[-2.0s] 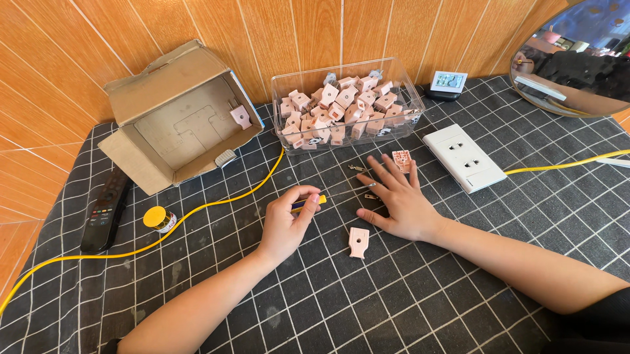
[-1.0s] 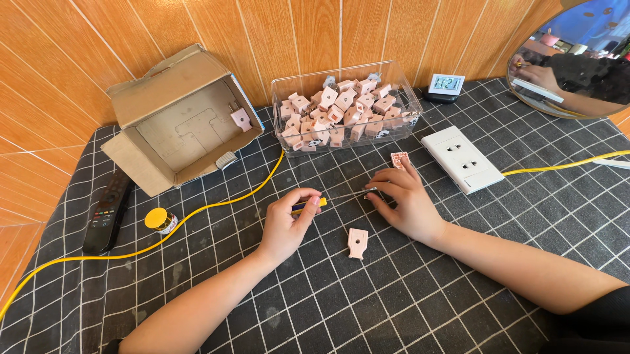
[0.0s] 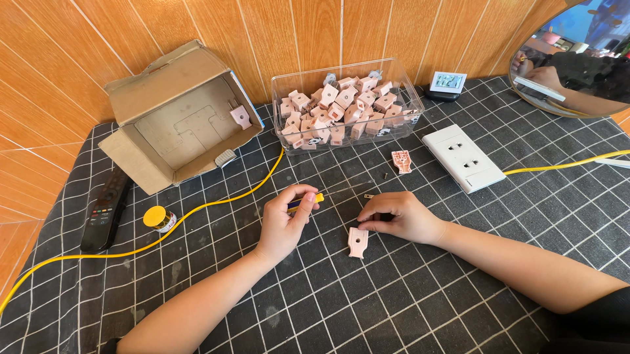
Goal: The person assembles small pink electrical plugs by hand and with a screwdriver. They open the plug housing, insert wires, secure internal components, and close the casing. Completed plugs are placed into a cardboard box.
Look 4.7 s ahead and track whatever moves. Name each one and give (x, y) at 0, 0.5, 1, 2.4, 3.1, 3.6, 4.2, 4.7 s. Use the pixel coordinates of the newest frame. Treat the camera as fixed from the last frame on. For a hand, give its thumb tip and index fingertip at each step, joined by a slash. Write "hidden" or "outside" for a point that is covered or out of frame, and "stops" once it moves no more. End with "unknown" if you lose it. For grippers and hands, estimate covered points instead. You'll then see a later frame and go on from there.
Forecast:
left hand: (314, 195)/(318, 192) (321, 198)/(321, 190) (322, 202)/(324, 194) (318, 201)/(322, 198) (318, 198)/(324, 196) (318, 199)/(323, 199) (323, 201)/(327, 193) (325, 202)/(324, 195)
right hand: (359, 224)/(358, 220) (364, 204)/(356, 200) (380, 176)/(375, 170) (375, 183)/(371, 179) (376, 183)/(372, 178) (376, 182)/(372, 177) (376, 181)/(372, 177) (378, 176)/(373, 172)

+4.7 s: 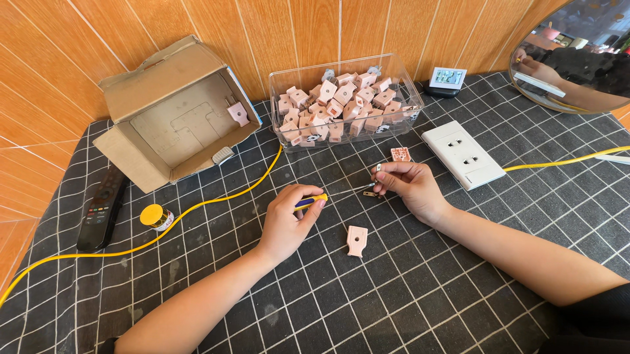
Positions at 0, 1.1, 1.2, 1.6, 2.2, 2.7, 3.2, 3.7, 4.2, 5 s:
yellow cable with stripped end: (160, 236) (160, 236) (160, 236) (160, 236) (167, 249) (185, 249) (191, 246) (192, 245) (193, 245) (202, 257)
metal plug pin: (378, 172) (381, 168) (381, 168) (380, 170) (380, 171) (373, 182) (372, 189) (367, 194) (368, 194) (374, 179)
left hand: (323, 201)/(322, 193) (312, 197)/(297, 175) (314, 198)/(294, 177) (301, 189)/(290, 171) (286, 196)/(290, 181) (334, 218)/(345, 204) (340, 228)/(351, 217) (340, 229)/(351, 219) (342, 232)/(351, 223) (307, 191)/(311, 180)
right hand: (377, 174)/(372, 170) (380, 170)/(376, 165) (380, 171)/(376, 166) (379, 172)/(374, 167) (378, 173)/(374, 168) (372, 186)/(366, 181) (374, 190)/(367, 185) (370, 197)/(364, 193) (368, 198)/(361, 195) (375, 178)/(369, 176)

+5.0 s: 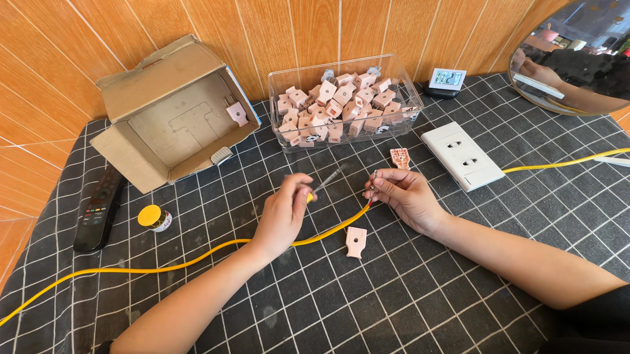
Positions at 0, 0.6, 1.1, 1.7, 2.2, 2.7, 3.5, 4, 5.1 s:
yellow and blue screwdriver: (311, 196) (319, 193) (316, 204) (322, 196) (321, 200) (321, 203) (321, 203) (329, 236) (322, 229)
metal plug pin: (373, 180) (373, 180) (372, 180) (372, 181) (371, 181) (373, 181) (372, 183) (374, 180) (356, 170)
left hand: (306, 192)/(310, 181) (318, 201)/(318, 191) (315, 200)/(317, 200) (318, 200)/(324, 198) (319, 203)/(325, 198) (323, 210)/(327, 193) (320, 207)/(332, 204) (335, 235)/(336, 224) (328, 230)/(332, 223)
right hand: (374, 180)/(368, 177) (374, 180)/(368, 177) (373, 181)/(368, 177) (373, 181)/(370, 178) (372, 181)/(369, 179) (373, 181)/(370, 179) (372, 181)/(368, 178) (376, 177)/(370, 177) (371, 197)/(372, 194)

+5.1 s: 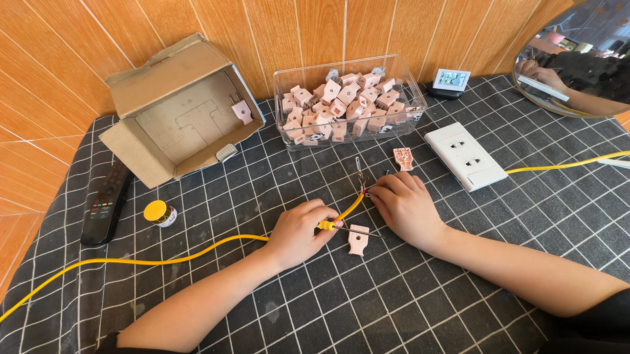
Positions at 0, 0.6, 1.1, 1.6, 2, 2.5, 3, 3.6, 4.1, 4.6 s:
metal plug pin: (359, 168) (369, 177) (367, 175) (366, 175) (369, 171) (371, 181) (374, 187) (367, 179) stops
metal plug pin: (368, 195) (377, 179) (367, 187) (357, 195) (357, 195) (357, 195) (357, 195) (357, 195) (366, 193) (374, 189)
right hand: (375, 196)/(375, 192) (381, 178)/(380, 175) (373, 191)/(371, 183) (374, 188)/(368, 186) (376, 182)/(372, 186) (382, 188)/(373, 195) (379, 193)/(373, 200) (367, 197)/(363, 190) (370, 201)/(366, 196) (378, 183)/(370, 171)

